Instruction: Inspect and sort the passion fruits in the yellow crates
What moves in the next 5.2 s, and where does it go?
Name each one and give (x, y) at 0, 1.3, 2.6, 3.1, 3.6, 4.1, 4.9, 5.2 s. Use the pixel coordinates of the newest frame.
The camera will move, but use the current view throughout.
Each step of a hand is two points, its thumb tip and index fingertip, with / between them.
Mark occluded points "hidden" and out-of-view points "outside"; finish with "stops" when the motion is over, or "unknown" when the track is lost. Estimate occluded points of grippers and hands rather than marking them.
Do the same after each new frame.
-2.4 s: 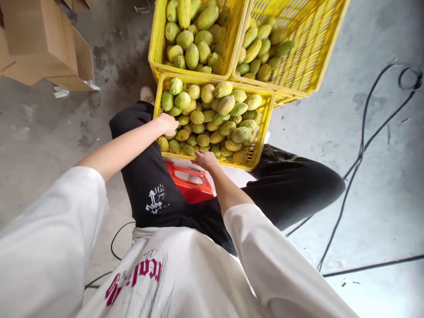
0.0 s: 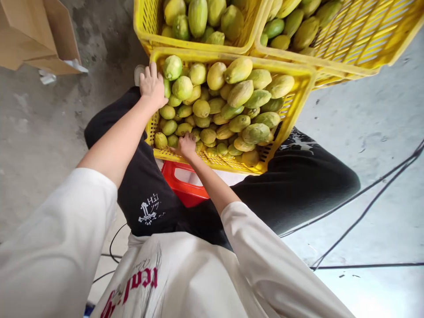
smooth green oval fruit: (164, 88) (186, 123) (175, 135) (182, 145) (192, 157) (183, 144) stops
ridged yellow-green fruit: (182, 87) (217, 133) (225, 150) (224, 149) (227, 144) (227, 143) (232, 143) (233, 141)
left hand: (166, 99)/(156, 74) (191, 146)/(194, 104) (172, 111)/(173, 117) (189, 126)/(182, 131) (210, 162)/(198, 143) (188, 127)/(184, 127) (183, 121)/(185, 126) (186, 121)/(186, 127)
right hand: (172, 145)/(181, 142) (208, 147)/(207, 121) (231, 157)/(230, 136) (230, 154)/(229, 136) (234, 145)/(232, 138) (238, 144)/(234, 136) (246, 137)/(233, 138) (253, 139)/(235, 136)

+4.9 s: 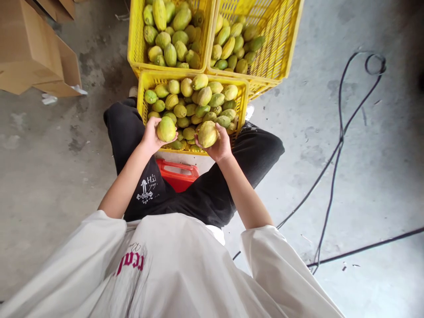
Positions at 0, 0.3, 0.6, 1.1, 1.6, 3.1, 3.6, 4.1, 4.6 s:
left hand: (167, 110)/(169, 118) (169, 110)/(170, 119) (179, 118)/(172, 119) (163, 116)/(166, 116) (175, 113)/(173, 121) (172, 108)/(172, 117) (161, 110)/(170, 116) (170, 108)/(171, 118) (166, 107)/(172, 119)

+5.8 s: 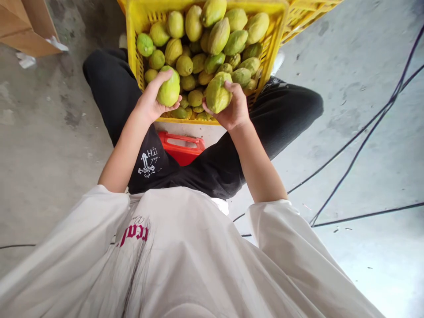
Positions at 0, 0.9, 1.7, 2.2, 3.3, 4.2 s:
smooth green oval fruit: (168, 87) (169, 87) (170, 86) (171, 87) (193, 81) (196, 85)
left hand: (168, 68)/(169, 71) (163, 61)/(172, 71) (167, 68)/(172, 64) (162, 60)/(173, 75) (197, 64)/(191, 72) (202, 76)/(197, 68)

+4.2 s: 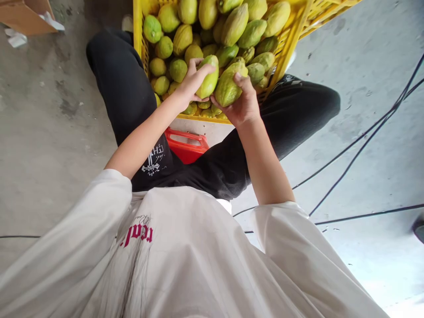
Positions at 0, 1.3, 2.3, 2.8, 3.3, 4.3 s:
smooth green oval fruit: (207, 77) (207, 69) (207, 67) (202, 77) (202, 74) (198, 87)
left hand: (214, 67)/(209, 58) (215, 54)/(211, 57) (206, 41)/(220, 48) (195, 45)/(217, 58) (194, 50)/(219, 50) (197, 60)/(220, 65)
right hand: (230, 76)/(233, 74) (242, 72)/(234, 60) (247, 76)/(237, 57) (237, 71)/(228, 71) (253, 70)/(238, 64) (245, 72)/(233, 72)

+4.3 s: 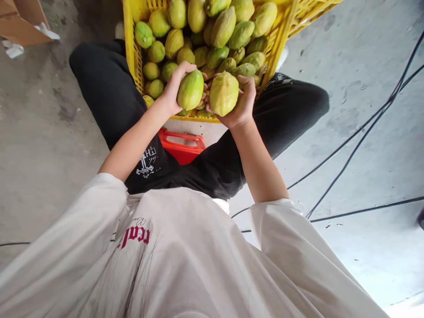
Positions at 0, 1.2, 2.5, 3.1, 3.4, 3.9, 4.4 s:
smooth green oval fruit: (191, 89) (192, 94) (188, 83) (191, 81) (195, 75) stops
ridged yellow-green fruit: (224, 94) (231, 93) (226, 81) (224, 84) (224, 81) (224, 87) (219, 88)
left hand: (188, 64)/(210, 68) (193, 65)/(206, 75) (184, 60)/(196, 61) (180, 66)/(201, 71) (185, 57)/(199, 65) (187, 60)/(200, 70) (194, 66)/(205, 61)
right hand: (234, 74)/(223, 74) (245, 69)/(234, 76) (240, 66)/(230, 72) (244, 71)/(223, 74) (237, 64)/(222, 72) (234, 64)/(219, 78) (225, 69)/(217, 74)

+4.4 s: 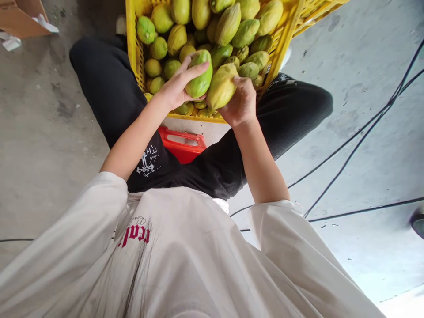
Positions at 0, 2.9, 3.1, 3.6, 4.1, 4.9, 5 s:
small round green fruit: (172, 69) (172, 69) (172, 69) (172, 69) (175, 69) (193, 97) hidden
left hand: (198, 63)/(209, 59) (193, 117)/(195, 111) (169, 104)/(167, 99) (181, 102)/(172, 81) (185, 84)/(177, 61) (190, 105)/(196, 96) (194, 94)/(196, 98)

